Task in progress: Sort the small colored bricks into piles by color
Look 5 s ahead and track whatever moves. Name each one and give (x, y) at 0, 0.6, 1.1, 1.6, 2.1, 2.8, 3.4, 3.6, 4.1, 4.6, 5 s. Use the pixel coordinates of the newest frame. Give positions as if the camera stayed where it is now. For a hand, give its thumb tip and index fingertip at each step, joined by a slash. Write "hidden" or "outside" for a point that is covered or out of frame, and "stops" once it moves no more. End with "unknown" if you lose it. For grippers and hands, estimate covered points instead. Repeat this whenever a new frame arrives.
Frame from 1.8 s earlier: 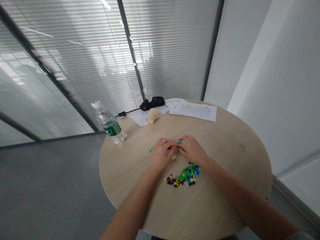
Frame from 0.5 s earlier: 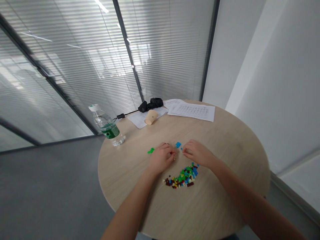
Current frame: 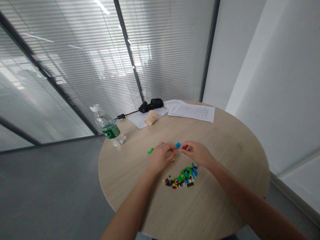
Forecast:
small brown brick: (181, 148) (178, 151) (176, 148) (175, 146) (175, 146) (170, 147) hidden hidden hidden hidden hidden
tiny yellow brick: hidden hidden hidden hidden hidden hidden hidden hidden (184, 169) (185, 146) hidden
left hand: (175, 153)/(176, 152) (177, 152)/(178, 153) (164, 145)/(165, 145) (164, 145)/(165, 145) (171, 149)/(175, 145) (166, 147)/(169, 146) (166, 148)/(170, 146) (166, 148)/(170, 146) (167, 148)/(171, 147) (169, 150)/(173, 150) (172, 153)/(176, 153)
right hand: (181, 150)/(180, 151) (178, 152)/(179, 152) (180, 151)/(179, 150) (183, 150)/(181, 150) (182, 152)/(175, 146) (181, 152)/(173, 148) (184, 160)/(181, 161) (187, 168)/(185, 169) (188, 169)/(187, 171) (185, 145)/(184, 146) (180, 144)/(180, 146)

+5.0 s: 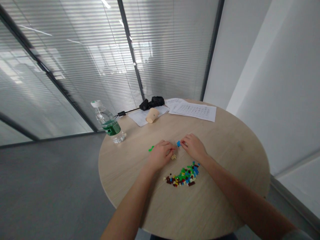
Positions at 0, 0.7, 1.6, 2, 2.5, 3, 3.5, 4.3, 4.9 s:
small green brick: hidden (184, 168) (180, 163) (155, 148) (153, 147) hidden hidden hidden hidden
left hand: (173, 151)/(176, 152) (182, 169)/(185, 170) (181, 163)/(180, 164) (158, 148)/(159, 149) (154, 147)/(153, 148) (160, 148)/(160, 147) (158, 147)/(159, 148) (158, 149)/(159, 147) (159, 146)/(159, 146)
right hand: (181, 142)/(180, 144) (184, 146)/(183, 148) (183, 148)/(181, 150) (182, 149)/(180, 151) (182, 155)/(180, 157) (182, 155)/(180, 157) (182, 156)/(180, 158) (183, 158)/(181, 160) (188, 164)/(188, 165)

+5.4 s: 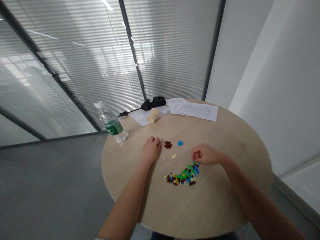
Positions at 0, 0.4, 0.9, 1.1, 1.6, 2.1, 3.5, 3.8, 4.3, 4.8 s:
small green brick: (194, 163) (193, 163) (189, 153) (183, 150) (180, 150) (152, 145) (151, 145) (151, 145) hidden hidden
small dark brown brick: hidden hidden hidden hidden hidden hidden (185, 168) (185, 168) (184, 166) (183, 153)
left hand: (160, 144)/(160, 144) (161, 144)/(160, 143) (162, 141)/(163, 141) (173, 148)/(173, 146) (180, 151)/(180, 152) (155, 144)/(155, 146) (155, 143)/(154, 145) (156, 143)/(155, 144) (156, 143)/(155, 145) (180, 155)/(176, 153)
right hand: (198, 161)/(194, 163) (197, 164)/(193, 164) (191, 155)/(189, 155) (184, 151)/(183, 151) (180, 151)/(179, 154) (183, 148)/(180, 148) (187, 169)/(184, 170) (186, 168)/(184, 169) (186, 167)/(184, 170) (184, 152)/(183, 155)

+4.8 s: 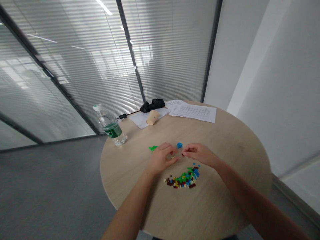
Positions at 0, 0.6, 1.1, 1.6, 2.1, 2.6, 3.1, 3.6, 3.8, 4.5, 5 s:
small dark brown brick: (182, 155) (181, 155) (167, 145) (167, 145) hidden hidden hidden hidden hidden hidden hidden
left hand: (179, 157)/(176, 155) (182, 155)/(180, 157) (166, 144)/(166, 146) (165, 144)/(164, 145) (164, 144)/(163, 147) (165, 144)/(164, 146) (164, 144)/(163, 145) (163, 143)/(162, 145) (166, 145)/(165, 145) (171, 162)/(172, 160) (172, 161)/(173, 160)
right hand: (183, 155)/(182, 157) (182, 155)/(181, 155) (184, 151)/(182, 153) (183, 152)/(182, 153) (183, 152)/(182, 153) (183, 153)/(182, 154) (182, 157)/(178, 157) (179, 161)/(173, 160) (181, 160)/(174, 158) (180, 158)/(176, 159) (182, 160)/(178, 162)

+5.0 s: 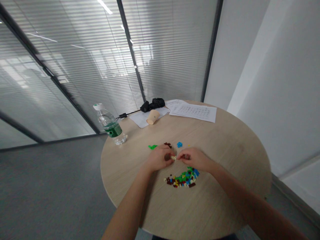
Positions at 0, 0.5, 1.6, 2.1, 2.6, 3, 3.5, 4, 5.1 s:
small green brick: hidden (188, 168) (178, 152) (151, 147) (153, 148) hidden hidden hidden hidden
left hand: (172, 160)/(173, 159) (173, 158)/(173, 159) (179, 155)/(178, 155) (152, 145)/(152, 146) (150, 144)/(149, 143) (157, 151)/(157, 145) (161, 148)/(161, 146) (159, 145)/(160, 146) (160, 142)/(161, 142)
right hand: (181, 159)/(178, 161) (190, 168)/(187, 169) (179, 154)/(179, 151) (182, 151)/(181, 149) (182, 151)/(181, 149) (183, 150)/(181, 150) (182, 156)/(180, 156) (191, 164)/(186, 166) (186, 165)/(189, 169)

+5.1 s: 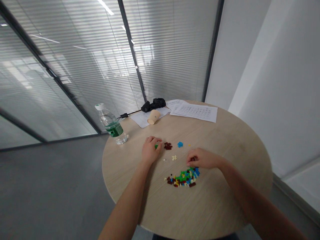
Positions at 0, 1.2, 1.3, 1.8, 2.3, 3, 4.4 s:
small green brick: (189, 165) (155, 144) (153, 144) (153, 147) hidden hidden hidden
small green brick: hidden hidden hidden hidden (182, 172) (180, 171) (179, 151)
left hand: (161, 142)/(162, 142) (161, 142)/(160, 144) (154, 141)/(154, 143) (152, 143)/(151, 145) (151, 142)/(151, 142) (159, 143)/(158, 141) (180, 156)/(180, 154)
right hand: (187, 165)/(189, 169) (182, 150)/(182, 149) (182, 150)/(182, 150) (183, 150)/(182, 151) (183, 152)/(181, 152) (182, 172)/(180, 173) (179, 157)/(179, 150)

